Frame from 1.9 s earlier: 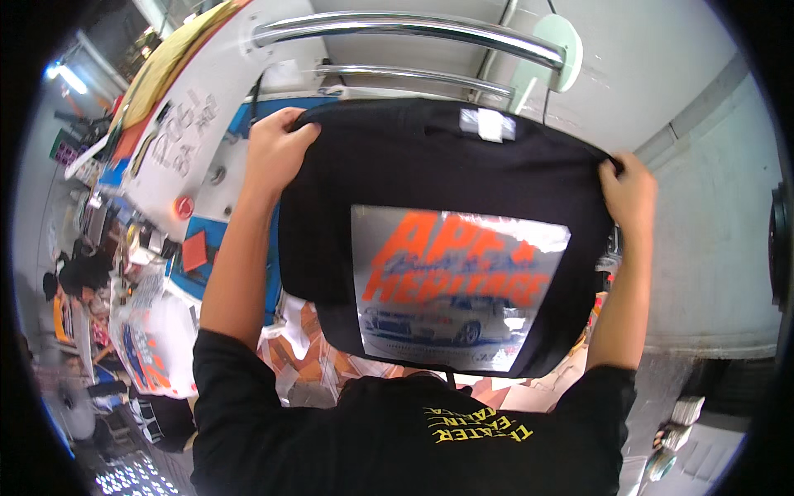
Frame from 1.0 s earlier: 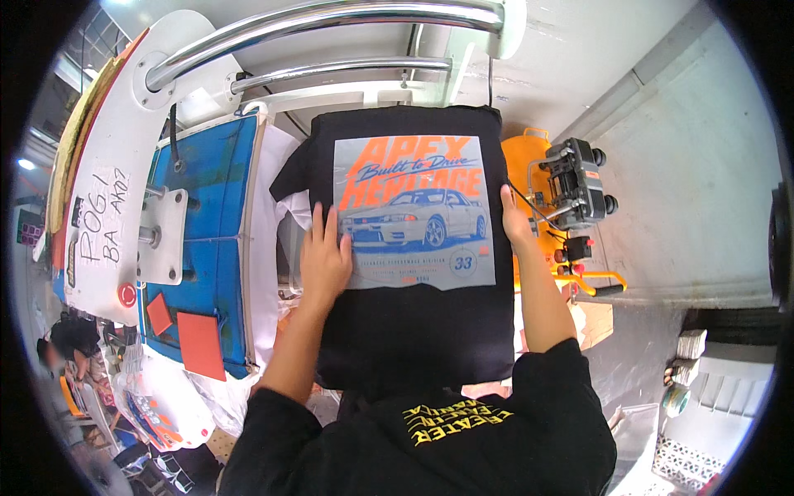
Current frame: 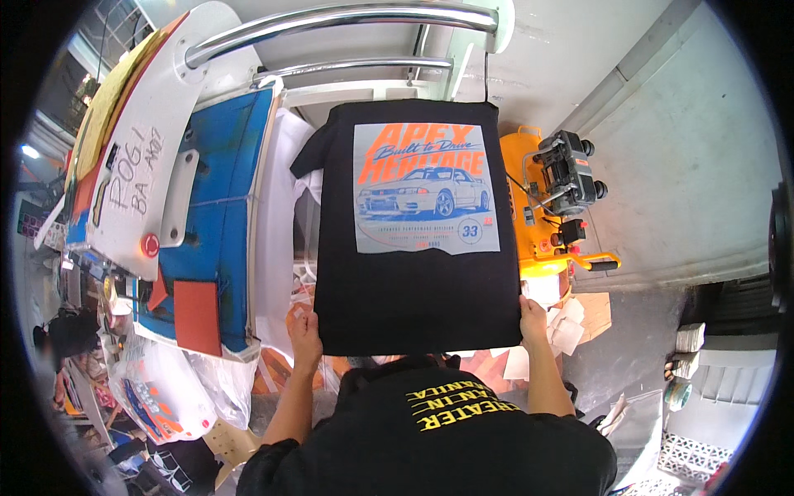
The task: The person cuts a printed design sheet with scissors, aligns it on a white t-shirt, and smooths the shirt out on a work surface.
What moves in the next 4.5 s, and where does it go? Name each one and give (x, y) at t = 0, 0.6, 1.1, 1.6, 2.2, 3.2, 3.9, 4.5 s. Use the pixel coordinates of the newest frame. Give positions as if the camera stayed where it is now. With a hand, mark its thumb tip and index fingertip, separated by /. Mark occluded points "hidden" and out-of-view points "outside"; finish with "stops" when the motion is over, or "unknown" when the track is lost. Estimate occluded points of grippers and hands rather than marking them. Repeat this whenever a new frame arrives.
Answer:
Apex Heritage transfer film: (423, 188) (416, 197) (418, 195) (426, 188) (429, 186) (559, 183) (540, 340) (432, 358)
blue and white heat press head: (180, 198) (180, 198) (180, 198) (180, 198) (180, 198) (180, 198) (182, 186) (287, 200)
left hand: (314, 312)/(320, 316) (326, 312)/(319, 301) (364, 305)/(365, 286) (363, 306)/(364, 286) (363, 307)/(364, 287) (303, 314)/(300, 295) (151, 250)/(143, 245) (257, 293)/(242, 285)
right hand: (522, 293)/(516, 305) (423, 270)/(423, 262) (363, 256)/(355, 246) (384, 222)/(381, 212) (390, 205)/(388, 198) (606, 224)/(606, 227) (524, 389)/(530, 389) (461, 384)/(461, 382)

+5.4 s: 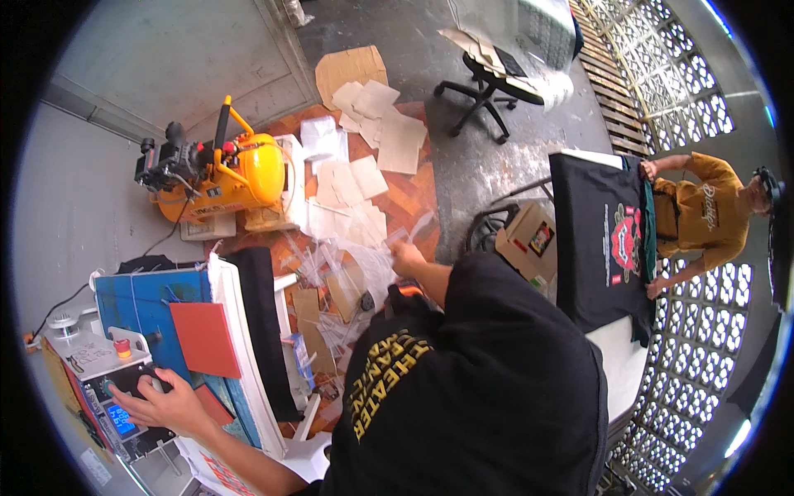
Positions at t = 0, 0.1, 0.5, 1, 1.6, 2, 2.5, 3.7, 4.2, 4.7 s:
Apex Heritage transfer film: (366, 270) (369, 275) (355, 356) (341, 460) (369, 448) (368, 445) (358, 480) hidden hidden hidden
white t-shirt with car print: (254, 424) (254, 424) (254, 424) (254, 424) (254, 424) (254, 424) (261, 447) (125, 388) (149, 405) (170, 419)
left hand: (150, 374)/(146, 382) (151, 374)/(147, 382) (154, 347)/(132, 350) (365, 453)/(353, 453) (390, 446)/(390, 442) (395, 448)/(394, 444) outside outside unknown
right hand: (398, 265)/(391, 255) (405, 270)/(400, 259) (382, 280)/(374, 279) (361, 461)/(360, 464) (280, 442)/(273, 440) (282, 420)/(269, 407) (280, 453)/(266, 447) unknown

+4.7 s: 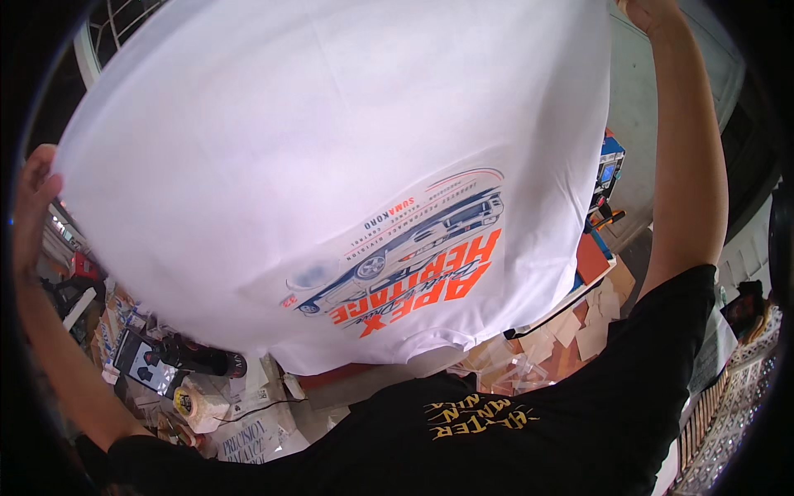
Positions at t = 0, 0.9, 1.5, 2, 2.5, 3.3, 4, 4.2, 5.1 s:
white t-shirt with car print: (360, 186) (333, 148) (333, 193) (333, 219) (362, 152) (358, 303) (358, 299) (358, 297) (365, 286)

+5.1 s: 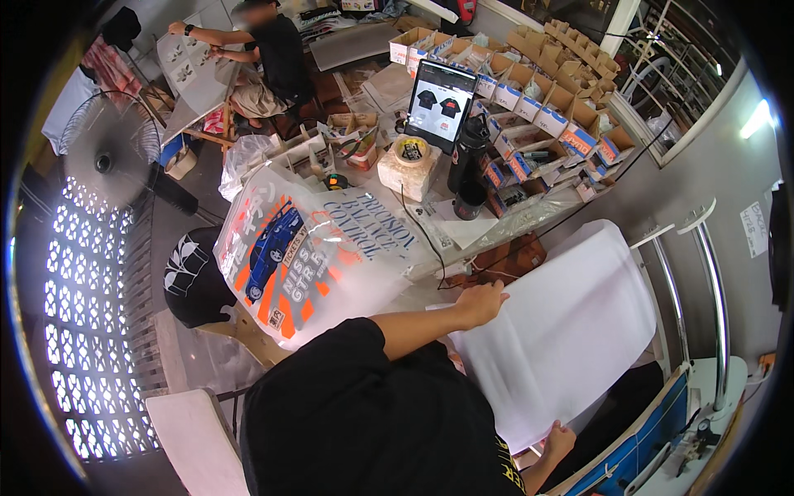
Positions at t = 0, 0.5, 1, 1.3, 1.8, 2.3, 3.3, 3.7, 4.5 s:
white t-shirt with car print: (558, 329) (559, 331) (560, 331) (559, 328) (558, 332) (553, 329) (566, 328) (564, 329) (545, 340)
left hand: (506, 296)/(496, 292) (504, 292)/(497, 291) (504, 291)/(498, 290) (502, 293)/(497, 291) (470, 257)/(476, 265) (435, 266)/(436, 270) (610, 275)/(615, 268) (507, 278)/(504, 275) (444, 260)/(444, 265)
right hand: (559, 422)/(556, 433) (557, 420)/(554, 431) (557, 420)/(554, 431) (556, 420)/(552, 428) (551, 446)/(549, 436) (529, 453)/(528, 442) (628, 310)/(634, 314) (563, 412)/(561, 409) (529, 458)/(528, 450)

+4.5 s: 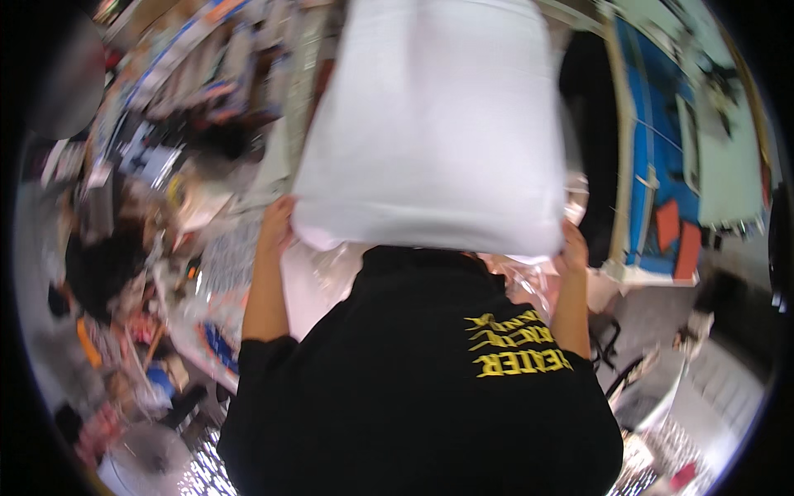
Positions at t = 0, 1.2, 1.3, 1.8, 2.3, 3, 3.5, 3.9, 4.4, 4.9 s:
white t-shirt with car print: (440, 130) (438, 118) (437, 111) (437, 107) (429, 108) (441, 108) (445, 95) (445, 99) (443, 115) (446, 115)
left hand: (292, 197)/(300, 198) (338, 192)/(343, 190) (337, 173)/(350, 174) (273, 52)/(296, 50) (294, 54)/(301, 51) (344, 71)/(347, 79) (433, 7)/(433, 4) (366, 129)/(358, 100) (315, 169)/(323, 171) (335, 139)/(346, 140)
right hand: (564, 221)/(556, 215) (530, 214)/(521, 212) (537, 188)/(518, 191) (579, 74)/(562, 70) (577, 92)/(564, 88) (554, 86)/(568, 78) (468, 12)/(478, 9) (530, 153)/(544, 139) (543, 191)/(534, 186) (542, 127)/(523, 133)

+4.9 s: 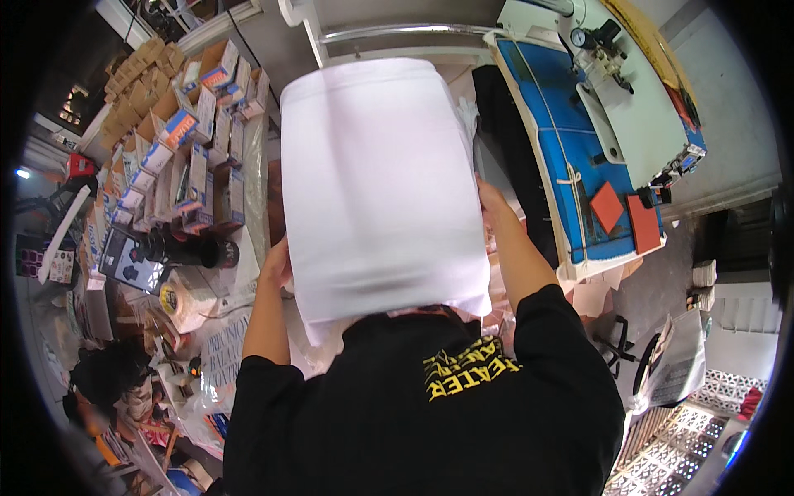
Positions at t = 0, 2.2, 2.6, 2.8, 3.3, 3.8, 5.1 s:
white t-shirt with car print: (382, 192) (381, 220) stops
Precision Balance Control design sheet: (223, 360) (288, 291) (375, 206) (365, 208) (380, 206) (372, 204) (378, 208)
black-handled scissors: hidden hidden (726, 121) (650, 201) (471, 299) (443, 292) (442, 281)
left hand: (294, 237)/(305, 236) (251, 358)/(262, 335) (290, 217)/(296, 212) (298, 211)/(300, 205) (389, 250)/(386, 223) (372, 228)/(382, 201) (420, 260)/(428, 256)
right hand: (469, 174)/(457, 184) (680, 79)/(683, 78) (718, 129)/(719, 117) (642, 199)/(641, 170) (469, 312)/(465, 300) (441, 307)/(437, 294) (434, 285)/(433, 283)

